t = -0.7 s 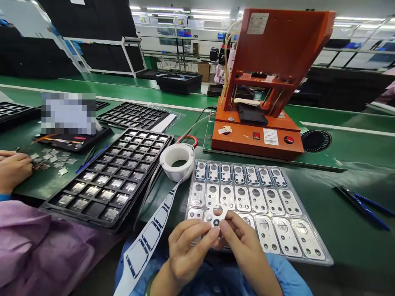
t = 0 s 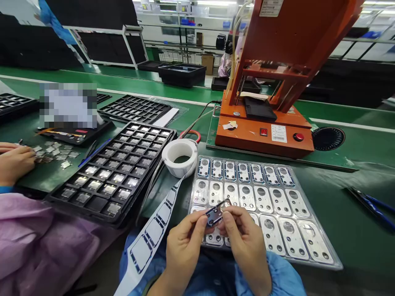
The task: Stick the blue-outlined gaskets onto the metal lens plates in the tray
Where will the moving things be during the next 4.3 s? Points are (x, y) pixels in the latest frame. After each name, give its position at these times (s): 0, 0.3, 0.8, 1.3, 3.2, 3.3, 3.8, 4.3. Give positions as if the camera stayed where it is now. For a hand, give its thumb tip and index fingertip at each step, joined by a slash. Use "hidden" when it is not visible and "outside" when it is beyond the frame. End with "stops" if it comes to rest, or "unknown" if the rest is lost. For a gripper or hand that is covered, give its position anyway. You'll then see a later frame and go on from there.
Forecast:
metal lens plate with blue gasket: (217, 213) (214, 209) (213, 218) (211, 218) (205, 212) stops
black tweezers: hidden hidden hidden hidden hidden (310, 174) (230, 185) (232, 189)
left hand: (205, 218)/(209, 214) (201, 210)/(202, 207) (206, 215)/(207, 207) (220, 217)/(218, 218) (215, 209)/(213, 200) stops
right hand: (225, 214)/(221, 214) (229, 210)/(228, 202) (223, 214)/(220, 222) (224, 211)/(217, 217) unknown

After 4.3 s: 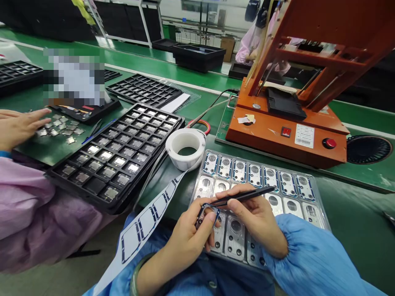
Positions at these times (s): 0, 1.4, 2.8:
left hand: (217, 213)/(218, 204) (217, 215)/(218, 210) (217, 216)/(216, 212)

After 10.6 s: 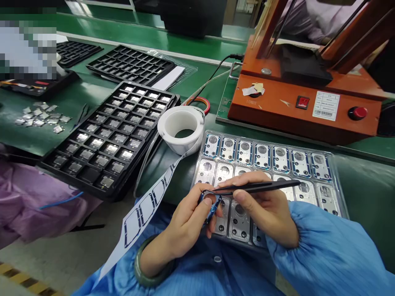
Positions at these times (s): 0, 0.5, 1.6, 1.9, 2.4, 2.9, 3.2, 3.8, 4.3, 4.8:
black tweezers: (254, 187) (253, 189) (250, 185) (248, 181) (245, 182) (246, 182) (247, 181) (249, 182) stops
right hand: (235, 193)/(234, 186) (232, 195)/(232, 187) (229, 190)/(229, 187) (230, 185)/(230, 184) (229, 185)/(230, 186) (231, 188)/(231, 186) (233, 186)/(234, 185) (232, 187)/(234, 186) stops

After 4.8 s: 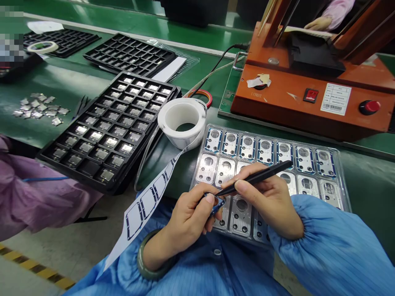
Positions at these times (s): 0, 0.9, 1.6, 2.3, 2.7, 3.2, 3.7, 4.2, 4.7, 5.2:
black tweezers: (254, 179) (255, 180) (260, 183) (274, 209) (274, 203) (265, 190) (263, 187) stops
right hand: (235, 185)/(237, 184) (234, 185)/(236, 184) (234, 188)/(236, 185) (235, 208)/(238, 202) (236, 205)/(241, 194) (234, 197)/(237, 186) (234, 194)/(235, 186) (234, 194)/(235, 187) (234, 194)/(236, 186) (234, 190)/(234, 185)

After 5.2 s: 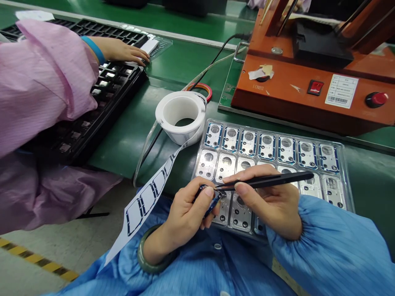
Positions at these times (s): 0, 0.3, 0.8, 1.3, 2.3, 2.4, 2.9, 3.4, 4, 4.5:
black tweezers: (264, 182) (264, 181) (260, 177) (260, 175) (269, 186) (269, 190) (267, 201) (263, 202) (273, 188) (265, 187)
left hand: (212, 188)/(215, 197) (211, 188)/(216, 196) (211, 188)/(216, 197) (211, 188)/(217, 198) (213, 185)/(223, 187) stops
right hand: (235, 186)/(235, 181) (236, 187)/(237, 180) (234, 182)/(235, 178) (234, 180)/(234, 176) (237, 190)/(238, 180) (235, 192)/(236, 182) (230, 198)/(228, 191) (228, 198)/(225, 189) (235, 188)/(239, 179) (231, 189)/(233, 180)

